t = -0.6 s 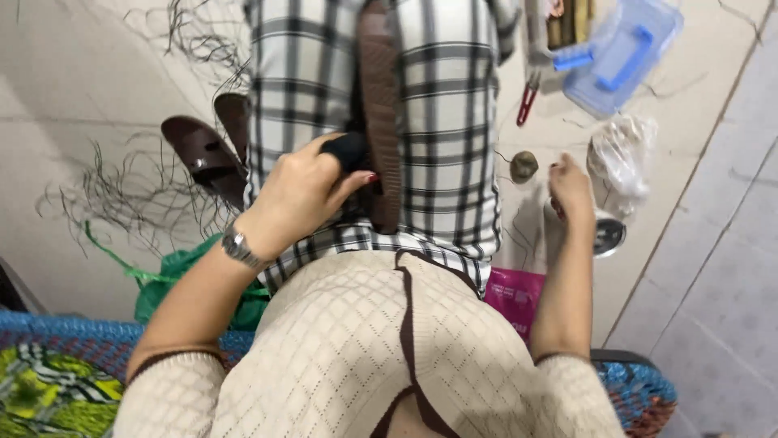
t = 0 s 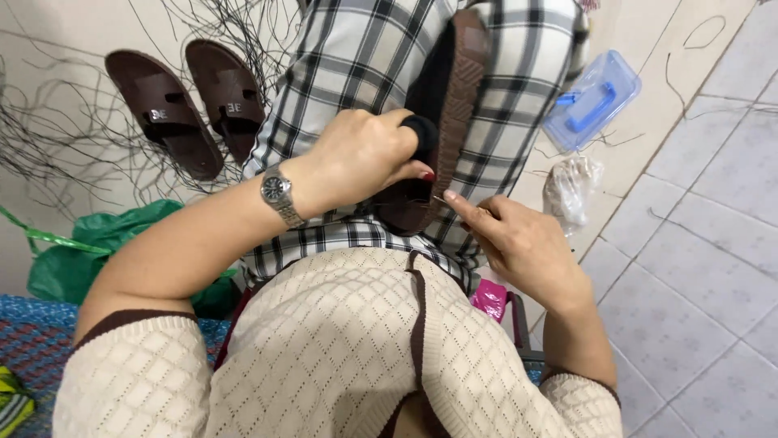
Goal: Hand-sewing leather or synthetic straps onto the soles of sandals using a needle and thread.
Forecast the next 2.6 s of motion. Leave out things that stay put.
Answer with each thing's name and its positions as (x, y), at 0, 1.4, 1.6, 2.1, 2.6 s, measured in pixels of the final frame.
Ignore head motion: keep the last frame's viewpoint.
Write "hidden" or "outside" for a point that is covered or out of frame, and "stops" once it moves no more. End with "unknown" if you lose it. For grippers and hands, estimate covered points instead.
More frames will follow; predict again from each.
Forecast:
brown sandal with black strap: (445, 124) (447, 110) (444, 109) stops

